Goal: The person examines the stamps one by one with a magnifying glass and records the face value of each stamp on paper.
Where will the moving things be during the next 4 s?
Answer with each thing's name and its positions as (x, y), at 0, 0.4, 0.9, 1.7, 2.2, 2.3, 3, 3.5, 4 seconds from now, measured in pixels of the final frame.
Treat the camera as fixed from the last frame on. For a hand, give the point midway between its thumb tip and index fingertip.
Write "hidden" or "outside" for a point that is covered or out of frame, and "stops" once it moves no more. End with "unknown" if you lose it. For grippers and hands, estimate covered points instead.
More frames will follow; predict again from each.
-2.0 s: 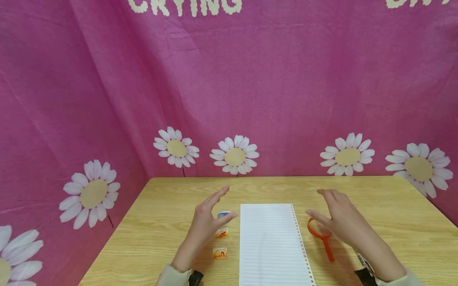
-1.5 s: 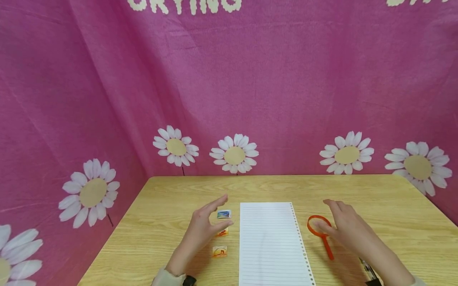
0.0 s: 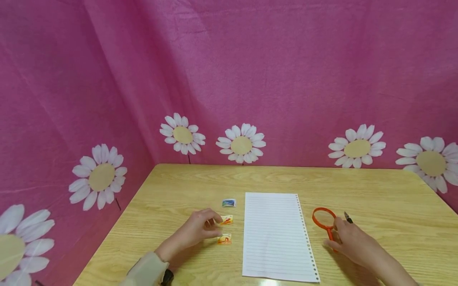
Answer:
orange magnifying glass: (327, 225) (327, 224) (326, 224) (328, 222) (328, 218) (328, 217) (319, 219) (314, 220) (308, 222)
right hand: (327, 232) (329, 236) (330, 235) (336, 233) (337, 231) (337, 230) (333, 231) (328, 229) (323, 230)

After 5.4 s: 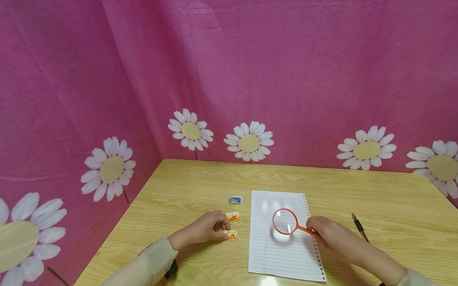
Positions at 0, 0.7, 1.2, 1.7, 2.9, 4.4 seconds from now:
orange magnifying glass: (293, 225) (284, 226) (274, 230) (267, 232) (252, 235) (249, 235)
right hand: (310, 230) (300, 230) (290, 232) (281, 233) (269, 235) (265, 235)

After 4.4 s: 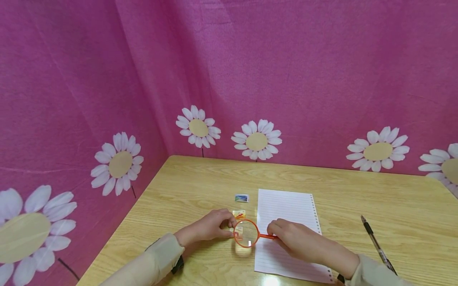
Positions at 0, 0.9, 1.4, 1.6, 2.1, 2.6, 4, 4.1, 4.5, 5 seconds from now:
orange magnifying glass: (255, 234) (257, 234) (260, 235) (261, 235) (266, 232) (271, 231) (289, 227) (291, 227) (300, 227) (307, 229)
right hand: (272, 235) (274, 234) (276, 235) (278, 234) (282, 234) (288, 235) (306, 234) (307, 233) (316, 235) (321, 237)

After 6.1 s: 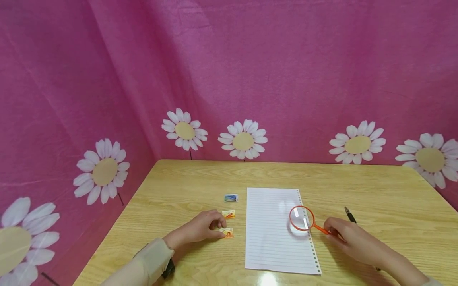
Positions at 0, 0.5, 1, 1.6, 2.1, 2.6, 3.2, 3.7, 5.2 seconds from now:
orange magnifying glass: (310, 222) (317, 222) (326, 222) (331, 221) (333, 222) (335, 222) (333, 224) stops
left hand: (228, 228) (228, 228) (228, 228) (228, 228) (228, 228) (228, 228) (228, 228) (229, 227) (252, 251)
right hand: (323, 231) (330, 231) (339, 232) (343, 232) (343, 233) (346, 232) (339, 238) (338, 241) (348, 213)

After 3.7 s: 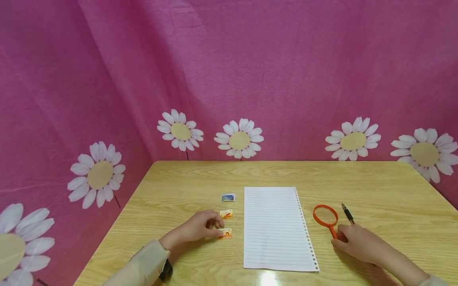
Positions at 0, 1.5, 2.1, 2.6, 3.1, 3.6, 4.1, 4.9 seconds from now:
black and clear pen: (351, 220) (351, 220) (360, 232) (362, 231) (362, 231) (355, 205) (356, 196) (345, 213)
left hand: (226, 227) (250, 250) (250, 256) stops
right hand: (335, 238) (344, 210) (343, 209) (343, 207) (354, 212) (351, 205) (344, 209) (326, 212)

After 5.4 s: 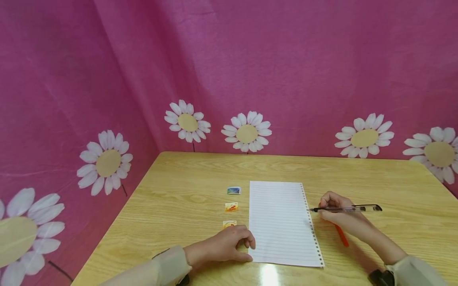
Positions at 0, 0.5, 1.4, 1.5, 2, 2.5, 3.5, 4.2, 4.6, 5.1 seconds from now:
black and clear pen: (346, 209) (329, 207) (301, 203) (298, 202) (291, 201) stops

